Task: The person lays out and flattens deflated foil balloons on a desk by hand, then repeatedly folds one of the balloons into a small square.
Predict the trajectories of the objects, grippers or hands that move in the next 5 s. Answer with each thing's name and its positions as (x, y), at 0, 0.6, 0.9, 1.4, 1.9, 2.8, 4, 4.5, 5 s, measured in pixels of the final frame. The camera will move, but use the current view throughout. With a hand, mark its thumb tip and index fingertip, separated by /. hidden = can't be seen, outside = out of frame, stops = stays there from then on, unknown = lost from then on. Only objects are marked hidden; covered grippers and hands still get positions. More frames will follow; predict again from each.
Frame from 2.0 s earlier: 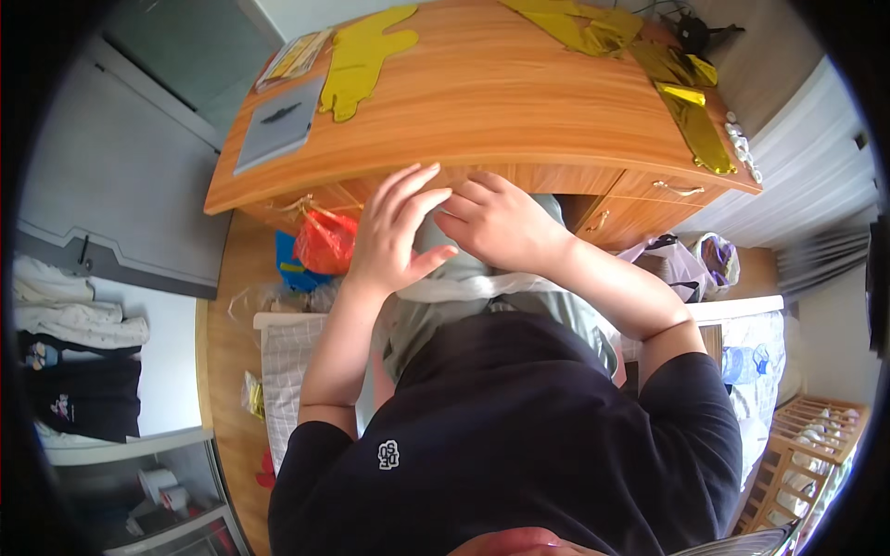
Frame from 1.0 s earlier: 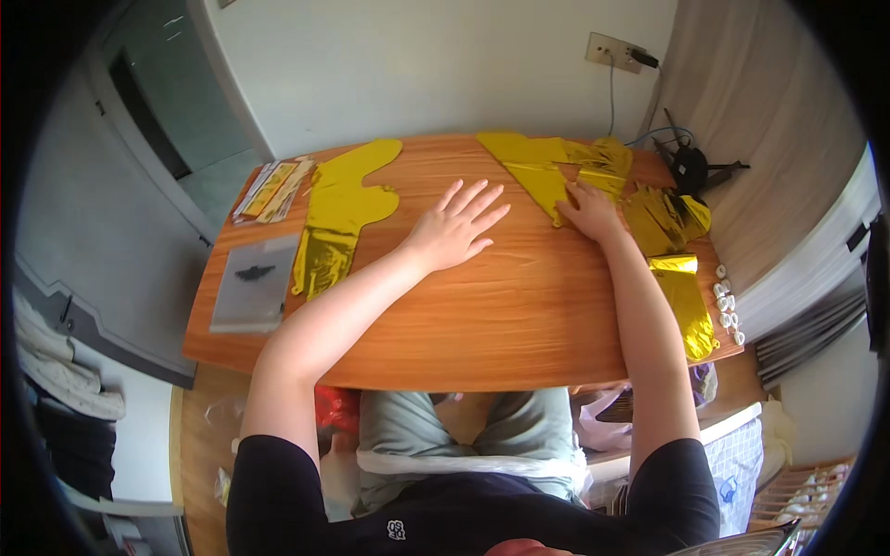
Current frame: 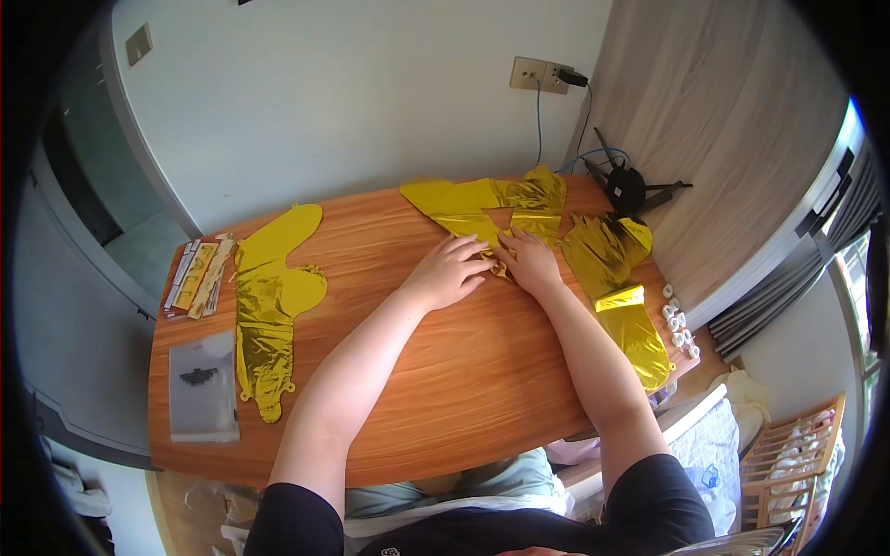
gold foil letter A balloon: (476, 211) (493, 221) (476, 224) (480, 191) (597, 190) (571, 404) (394, 347) (388, 365) (404, 370)
left hand: (482, 278)/(491, 260) (481, 266)/(481, 243) (465, 252)/(453, 230) (442, 243)/(412, 215) (420, 235)/(406, 216) (496, 496)/(559, 407) (355, 341)/(344, 309) (335, 368)/(339, 334) (366, 406)/(372, 345)
right hand: (497, 251)/(501, 233) (524, 220)/(525, 221) (508, 234)/(512, 234) (561, 203)/(550, 208) (659, 219)/(642, 199) (559, 498)/(560, 485) outside outside outside

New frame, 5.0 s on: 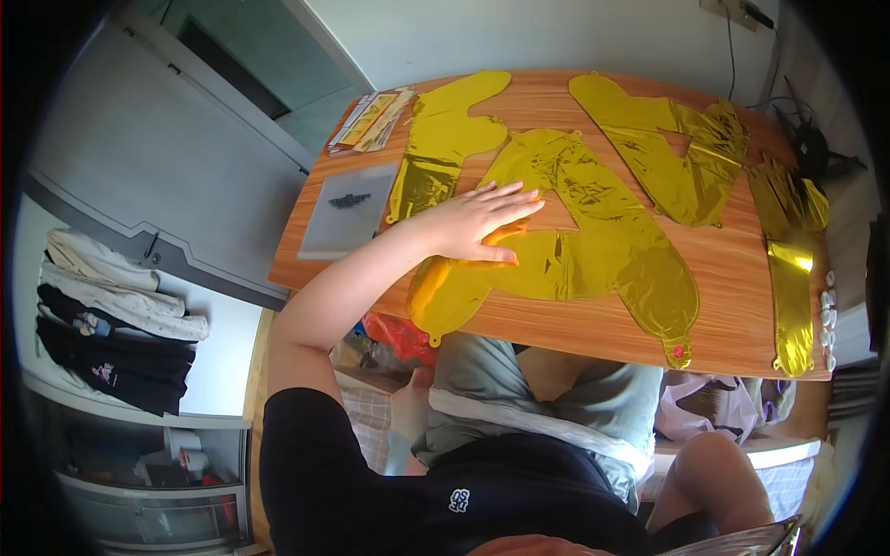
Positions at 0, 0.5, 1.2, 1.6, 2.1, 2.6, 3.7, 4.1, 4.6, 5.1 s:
gold foil letter A balloon: (563, 243) (549, 221) stops
gold foil letter F balloon: (445, 136) (445, 136) (445, 136) (445, 136) (436, 145) (450, 136) (598, 52) (715, 74) hidden (650, 70)
gold foil letter A balloon: (670, 150) (670, 150) (673, 127) (623, 36) stops
left hand: (513, 261)/(539, 202) (505, 278)/(531, 216) (432, 423)/(435, 441) (410, 240)/(391, 211) (419, 249)/(398, 215) (431, 248)/(413, 222) (468, 254)/(455, 213) (459, 258)/(444, 218) (463, 262)/(446, 216) (467, 300)/(464, 251)

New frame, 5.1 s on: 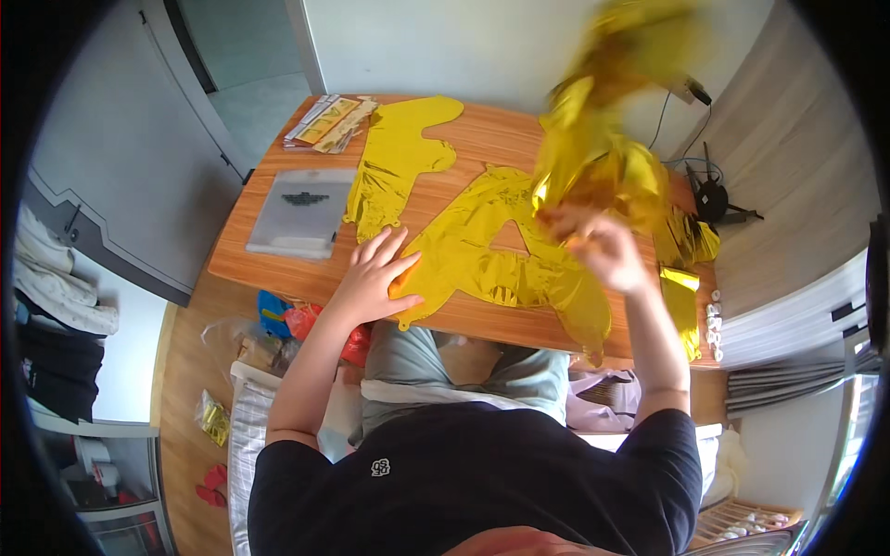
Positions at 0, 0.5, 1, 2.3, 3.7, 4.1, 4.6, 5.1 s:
gold foil letter F balloon: (598, 139) (540, 256) (525, 237) (512, 257) stops
dark-framed eyeglasses: hidden hidden hidden hidden hidden (456, 340) (320, 323) (309, 317)
left hand: (416, 300)/(415, 258) (414, 299)/(414, 256) (410, 295)/(411, 254) (407, 285)/(409, 251) (278, 492)/(268, 452) (378, 374)/(367, 352) (277, 331)/(277, 326) (230, 329)/(231, 318)
right hand: (570, 249)/(578, 249) (513, 359)/(511, 307) (494, 327)/(498, 297) (526, 300)/(537, 277) (544, 322)/(541, 304) (594, 347)/(568, 332) (521, 424)/(492, 400) (595, 435)/(560, 407)

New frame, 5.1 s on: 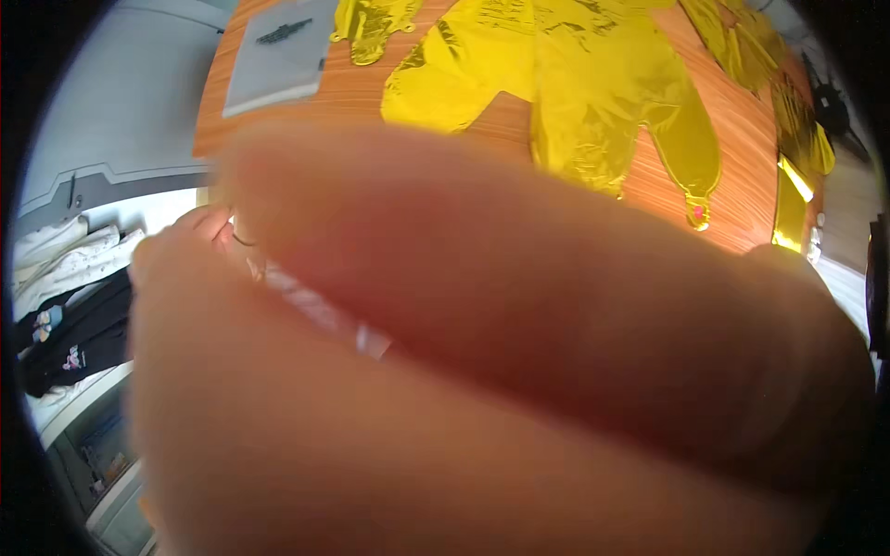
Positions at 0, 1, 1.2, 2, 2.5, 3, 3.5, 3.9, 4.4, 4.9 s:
dark-framed eyeglasses: (283, 185) (271, 173) (257, 186) (299, 185) (561, 317) (637, 474) hidden hidden hidden hidden
left hand: (205, 227)/(205, 212) (205, 211)/(202, 200) (189, 225)/(183, 213) (215, 216)/(214, 206) (413, 330)/(401, 285) (426, 519)/(422, 466) outside outside unknown

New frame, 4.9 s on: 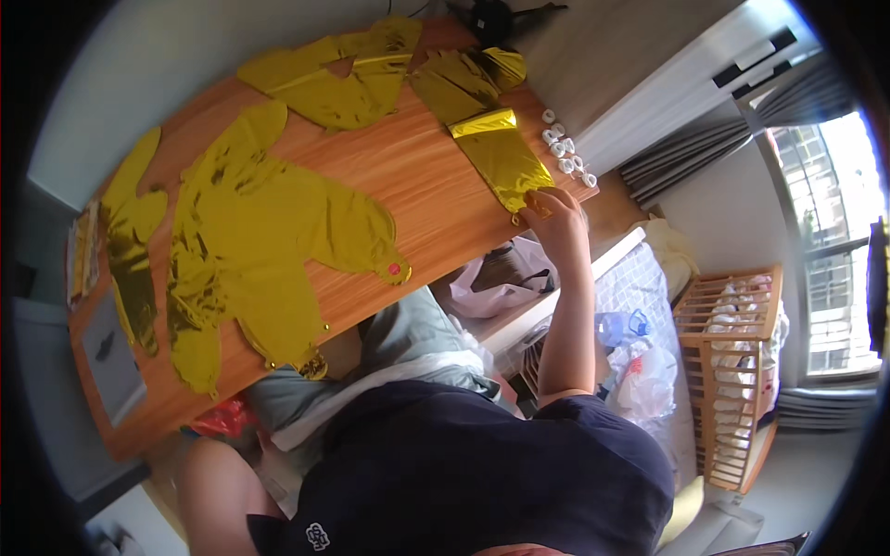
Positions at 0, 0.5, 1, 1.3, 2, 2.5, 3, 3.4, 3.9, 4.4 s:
gold foil letter L balloon: (484, 128) (484, 128) (496, 125) (499, 126) (499, 127) (499, 124) (499, 125) (506, 123) (501, 117) (489, 84)
right hand: (532, 213)/(539, 195) (526, 190)/(530, 192) (542, 174)/(543, 173) (554, 178)/(565, 164) (543, 167)/(544, 170) (552, 154)/(549, 162) (550, 157)/(550, 169) (532, 176)/(547, 159) (530, 183)/(531, 162) (523, 60)/(514, 52)

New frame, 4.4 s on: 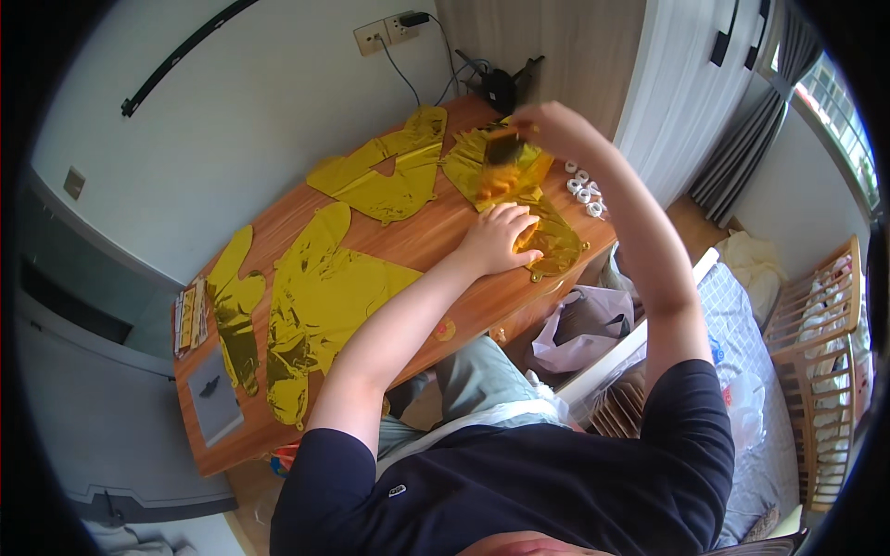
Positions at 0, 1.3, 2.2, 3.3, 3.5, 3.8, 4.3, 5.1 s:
gold foil letter L balloon: (501, 156) hidden (387, 377) (337, 308) (336, 312) (339, 305) (333, 314) (329, 314)
left hand: (536, 256)/(532, 217) (539, 237)/(549, 206) (448, 360)/(507, 341) (338, 377)/(341, 341) (333, 322)/(327, 289) (339, 324)/(322, 285) (326, 318)/(301, 275) (323, 327)/(300, 283)

